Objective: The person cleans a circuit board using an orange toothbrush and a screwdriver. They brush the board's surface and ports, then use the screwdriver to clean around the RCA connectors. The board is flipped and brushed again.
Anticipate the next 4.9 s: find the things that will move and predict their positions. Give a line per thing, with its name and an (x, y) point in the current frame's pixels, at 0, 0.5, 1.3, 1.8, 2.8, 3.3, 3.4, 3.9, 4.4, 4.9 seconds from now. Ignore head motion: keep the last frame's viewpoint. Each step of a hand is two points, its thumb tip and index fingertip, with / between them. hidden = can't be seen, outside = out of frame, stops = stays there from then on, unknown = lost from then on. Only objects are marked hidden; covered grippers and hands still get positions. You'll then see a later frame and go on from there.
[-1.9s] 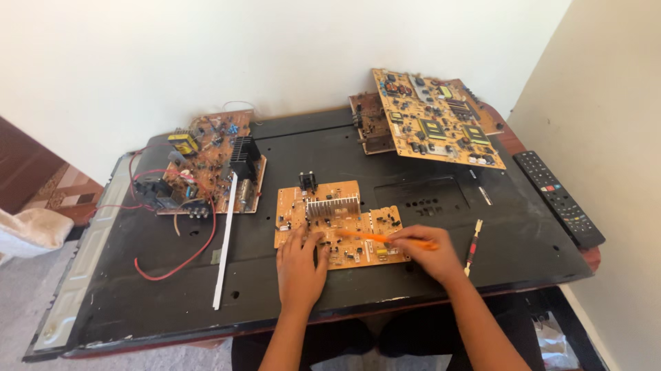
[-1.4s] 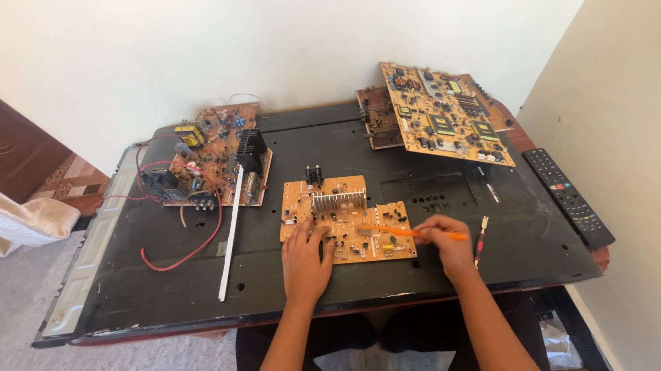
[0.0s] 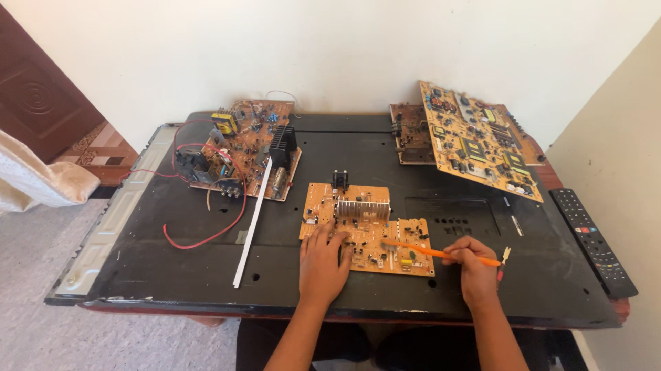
orange toothbrush: (441, 254) (414, 250) (380, 257) (304, 232) (317, 246) (311, 253) (314, 249) (297, 261) (292, 256) (290, 257)
left hand: (349, 249)/(345, 235) (347, 245)/(344, 229) (403, 254)/(404, 254) (299, 248)/(297, 230) (314, 271)/(310, 246) (306, 280)/(304, 256) (308, 273)/(306, 249) (288, 283)/(289, 260) stops
right hand: (453, 248)/(448, 246) (425, 257)/(420, 248) (441, 247)/(414, 244) (427, 243)/(420, 234) (409, 259)/(408, 244) stops

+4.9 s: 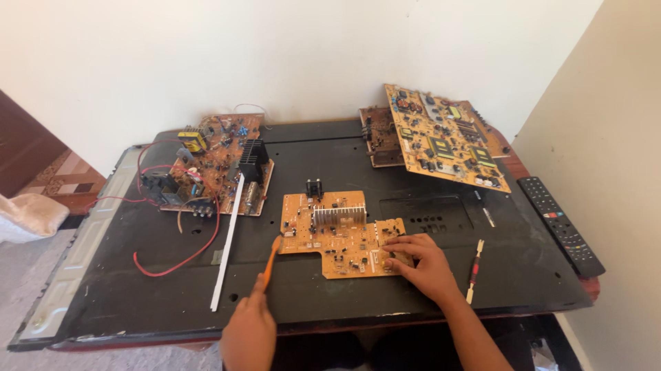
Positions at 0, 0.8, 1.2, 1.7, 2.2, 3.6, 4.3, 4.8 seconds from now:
orange toothbrush: (266, 274) (261, 270) (277, 245) (274, 230) (276, 230) (293, 222) (284, 224) (268, 222)
left hand: (266, 299)/(262, 274) (261, 299)/(254, 271) (263, 273)/(269, 247) (259, 255)/(265, 231) (266, 242)/(271, 225) (281, 237)/(289, 220) (280, 246)/(275, 233) (267, 246)/(261, 232)
right hand: (386, 264)/(386, 248) (388, 264)/(387, 247) (388, 263)/(387, 247) (388, 264)/(387, 248) (387, 264)/(387, 247) (387, 265)/(388, 249) (350, 230)/(351, 199) (347, 219)/(347, 205)

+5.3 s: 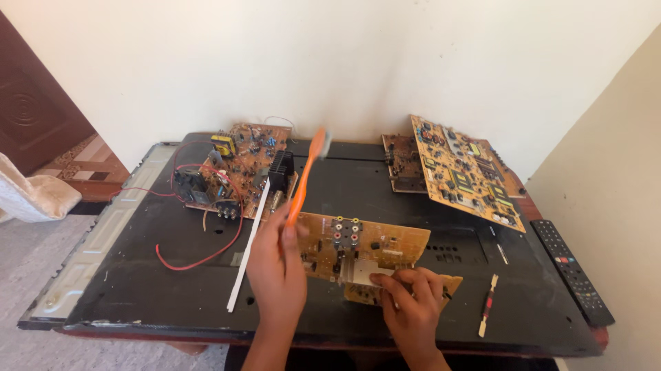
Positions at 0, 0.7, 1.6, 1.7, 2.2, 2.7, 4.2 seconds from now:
orange toothbrush: (301, 191) (347, 185) (331, 213) (320, 236) (287, 255) (336, 263) (335, 242)
left hand: (289, 228)/(289, 208) (334, 206)/(336, 187) (302, 229)/(310, 215) (299, 242)/(304, 229) (261, 267)/(268, 250) (325, 326)/(332, 263) (324, 280)/(328, 239)
right hand: (382, 285)/(378, 275) (406, 273)/(417, 261) (406, 230)/(405, 225) (404, 229)/(403, 224) (405, 229)/(404, 224) (405, 225)/(405, 221) (402, 221)/(402, 218)

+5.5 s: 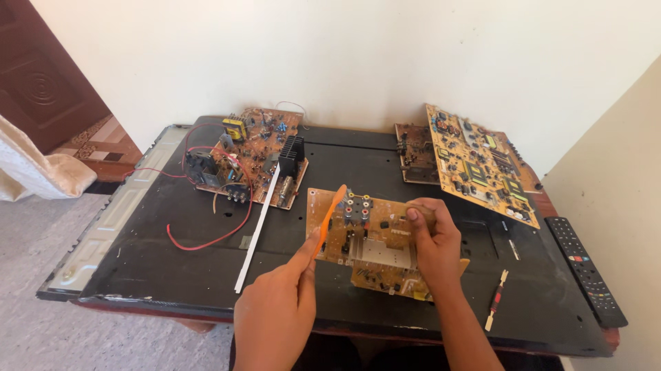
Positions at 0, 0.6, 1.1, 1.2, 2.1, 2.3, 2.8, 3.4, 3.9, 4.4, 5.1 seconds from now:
orange toothbrush: (321, 235) (320, 236) (318, 234) (318, 235) (327, 266) (325, 267) (320, 240) (329, 251) (360, 153) (369, 163) (420, 187)
left hand: (309, 270)/(314, 233) (309, 269)/(312, 233) (307, 265)/(310, 229) (308, 268)/(311, 231) (308, 294)/(317, 254) (303, 303)/(313, 264) (304, 280)/(313, 243) (303, 297)/(317, 259) (340, 189)/(356, 157) (349, 194)/(364, 166) (351, 204)/(352, 167)
right hand: (412, 211)/(411, 208) (411, 211)/(409, 208) (408, 213)/(407, 209) (408, 212)/(408, 208) (409, 209)/(408, 205) (410, 210)/(409, 206) (407, 213)/(407, 209) (407, 215)/(405, 210) (408, 217)/(406, 212) (403, 215)/(413, 189) (406, 174)/(404, 165)

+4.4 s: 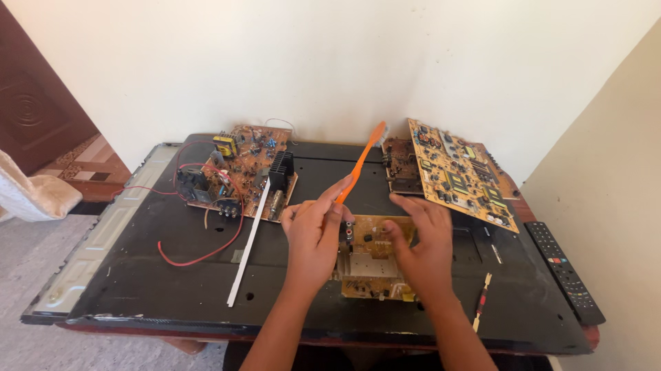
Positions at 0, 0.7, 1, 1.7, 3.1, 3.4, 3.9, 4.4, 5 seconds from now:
orange toothbrush: (354, 174) (402, 196) (424, 209) (417, 256) (435, 268) (443, 261) (439, 267) (447, 266) (532, 281)
circuit board with silver heatsink and RCA jacks: (367, 258) (368, 256) (367, 253) (365, 253) (382, 261) stops
left hand: (337, 205)/(350, 178) (338, 214)/(339, 179) (363, 236)/(342, 197) (362, 238)/(342, 214) (384, 260)/(370, 225) (388, 260)/(372, 221) (385, 258)/(372, 224) stops
right hand: (388, 223)/(397, 198) (390, 185)/(388, 176) (418, 196)/(391, 187) (407, 248)/(401, 248) (420, 262)/(402, 253) (421, 256)/(406, 245) (424, 261)/(409, 250) (432, 257)/(416, 248) (520, 283)/(531, 259)

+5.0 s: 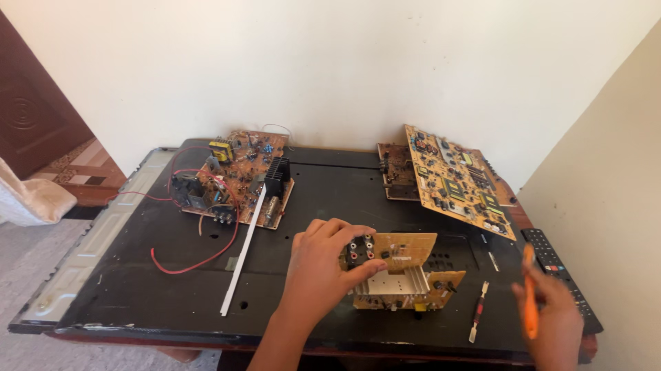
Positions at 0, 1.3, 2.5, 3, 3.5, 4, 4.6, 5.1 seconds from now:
orange toothbrush: (530, 292) (496, 302) stops
red-handled flat screwdriver tool: (479, 311) (478, 307) (412, 201) (410, 206) (401, 217) (391, 227) (389, 221) (384, 226)
left hand: (386, 268)/(369, 235) (388, 268)/(369, 230) (382, 265)/(355, 210) (384, 265)/(354, 209) (381, 263)/(354, 208) (382, 263)/(356, 213) (380, 263)/(362, 235) (385, 267)/(365, 238)
right hand: (517, 291)/(528, 267) (472, 306)/(478, 294) (408, 199)/(401, 202) (408, 210)/(400, 212) (387, 216)/(389, 224) (376, 226)/(390, 229) (384, 231)/(382, 227) (372, 234)/(382, 222)

